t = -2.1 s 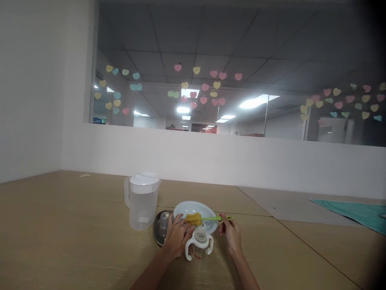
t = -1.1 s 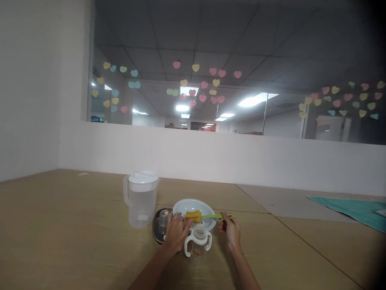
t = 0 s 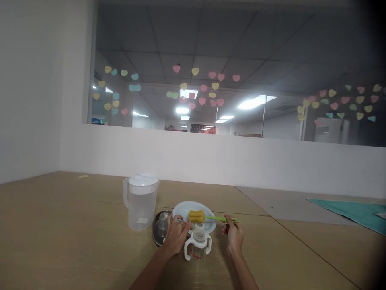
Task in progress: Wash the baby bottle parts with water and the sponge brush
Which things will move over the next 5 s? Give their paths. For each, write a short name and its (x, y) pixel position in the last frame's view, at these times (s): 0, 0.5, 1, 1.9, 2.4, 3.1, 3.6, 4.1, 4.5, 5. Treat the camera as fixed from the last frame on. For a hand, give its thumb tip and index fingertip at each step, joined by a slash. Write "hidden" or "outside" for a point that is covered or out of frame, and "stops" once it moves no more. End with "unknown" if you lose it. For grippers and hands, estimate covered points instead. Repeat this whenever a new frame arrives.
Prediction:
yellow sponge brush with green handle: (207, 217) (209, 217) (206, 218) (210, 218) (210, 216) (207, 221) (209, 218) (209, 209) (206, 217) (213, 217)
clear nipple with weighted straw: (188, 223) (188, 223) (188, 224) (188, 224) (188, 224) (183, 221) (185, 220) (174, 215) (166, 223) (165, 225)
left hand: (189, 221)/(194, 230) (189, 222)/(193, 231) (189, 222)/(194, 230) (190, 222)/(194, 231) (190, 223)/(193, 231) (182, 217)/(184, 220) (186, 221)/(185, 221) (174, 217)/(176, 214) (160, 224)/(167, 225) (158, 227)/(166, 220)

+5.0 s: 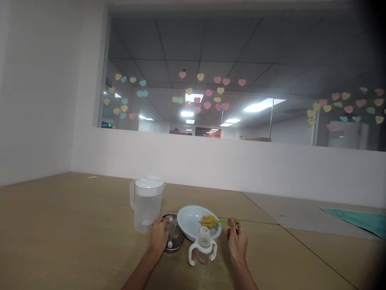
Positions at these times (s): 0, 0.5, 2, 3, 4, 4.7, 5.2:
yellow sponge brush with green handle: (218, 222) (219, 224) (209, 226) (210, 225) stops
white bottle collar ring: (204, 232) (204, 232) (190, 229) (192, 229) (187, 225) (167, 218) (166, 228)
left hand: (162, 230)/(170, 224) (166, 226)/(173, 223) (185, 233)/(190, 224) (187, 236)/(195, 225) (183, 230)/(190, 222) (167, 220)/(167, 212) (164, 231)/(168, 218)

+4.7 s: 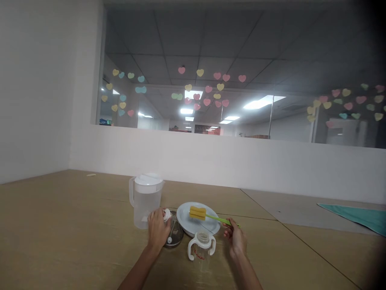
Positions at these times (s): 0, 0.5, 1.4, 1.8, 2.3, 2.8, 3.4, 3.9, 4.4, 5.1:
yellow sponge brush with green handle: (210, 216) (210, 218) (218, 214) (218, 214) (218, 215) (218, 215) (217, 219) (207, 216) (201, 220) (223, 209)
baby bottle with white handles: (202, 246) (202, 246) (203, 245) (203, 246) (203, 250) (203, 250) (188, 230) (178, 224) (183, 230) (191, 233)
white bottle collar ring: (166, 214) (166, 224) (164, 230) stops
left hand: (167, 216)/(167, 209) (164, 227)/(168, 214) (206, 252)/(201, 226) (210, 255)/(199, 225) (214, 268)/(200, 224) (213, 263)/(207, 241) (196, 236)/(188, 218) (186, 223)/(184, 211) (187, 228)/(194, 218) (195, 237)/(186, 216)
right hand: (228, 216)/(228, 219) (229, 216)/(229, 221) (233, 218)/(235, 223) (232, 218)/(234, 223) (233, 219)/(235, 223) (233, 218)/(234, 223) (233, 211)/(230, 218) (228, 213)/(222, 217) (216, 216)/(213, 219) (234, 216)/(234, 220)

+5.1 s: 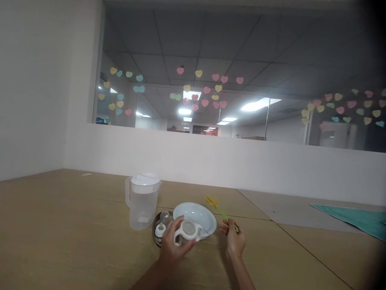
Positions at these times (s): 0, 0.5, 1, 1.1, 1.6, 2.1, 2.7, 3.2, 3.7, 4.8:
yellow sponge brush with green handle: (220, 209) (216, 221) stops
baby bottle with white handles: (187, 234) (199, 252) (200, 256) stops
clear nipple with weighted straw: (169, 226) (169, 226) (168, 225) (168, 224) (167, 223) (167, 218) (188, 218) (190, 224) stops
thin wire straw brush: (200, 226) (200, 226) (200, 226) (200, 226) (199, 224) (200, 215) (205, 213) (209, 217) (206, 225) (201, 223)
left hand: (191, 237)/(183, 217) (201, 261)/(202, 237) (182, 225)/(184, 222) (175, 220)/(177, 224) (175, 228)/(174, 235) (164, 216)/(165, 217) (190, 218)/(192, 218) (188, 225)/(193, 221) (186, 226)/(192, 223) (192, 224)/(194, 226)
right hand: (230, 216)/(230, 220) (217, 227)/(217, 228) (219, 230)/(217, 230) (220, 224)/(218, 223) (202, 221)/(199, 234) (208, 219)/(206, 219) (214, 216)/(211, 217) (228, 219)/(220, 223) (233, 217)/(225, 223) (206, 218)/(206, 231)

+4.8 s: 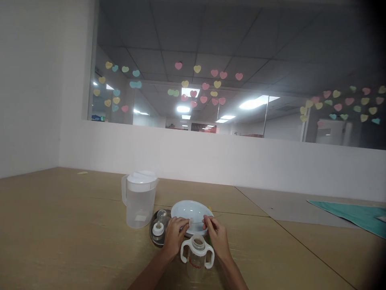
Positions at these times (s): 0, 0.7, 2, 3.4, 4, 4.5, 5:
right hand: (205, 216)/(204, 229) (204, 217)/(202, 218) (196, 225)/(195, 223) (201, 218)/(199, 222) (200, 218)/(199, 222) (202, 218)/(200, 219) (215, 214)/(212, 218)

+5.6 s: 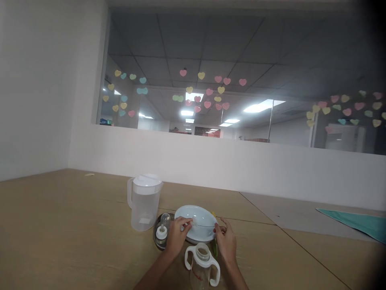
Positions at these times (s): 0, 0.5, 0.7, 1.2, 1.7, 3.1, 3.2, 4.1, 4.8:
clear nipple with weighted straw: (192, 223) (195, 230) (192, 207) (188, 210) (203, 230) (206, 247) (205, 246) (203, 242) (203, 242)
left hand: (191, 222)/(194, 222) (198, 229)/(197, 231) (197, 208)/(198, 209) (190, 213)/(191, 210) (205, 234)/(204, 234) (204, 253)/(206, 244) (202, 250)/(205, 242) (194, 234)/(195, 230) (166, 220)/(173, 218)
right hand: (217, 222)/(219, 217) (218, 227)/(214, 224) (217, 226)/(214, 224) (216, 227)/(212, 225) (215, 227)/(212, 225) (218, 226)/(219, 218) stops

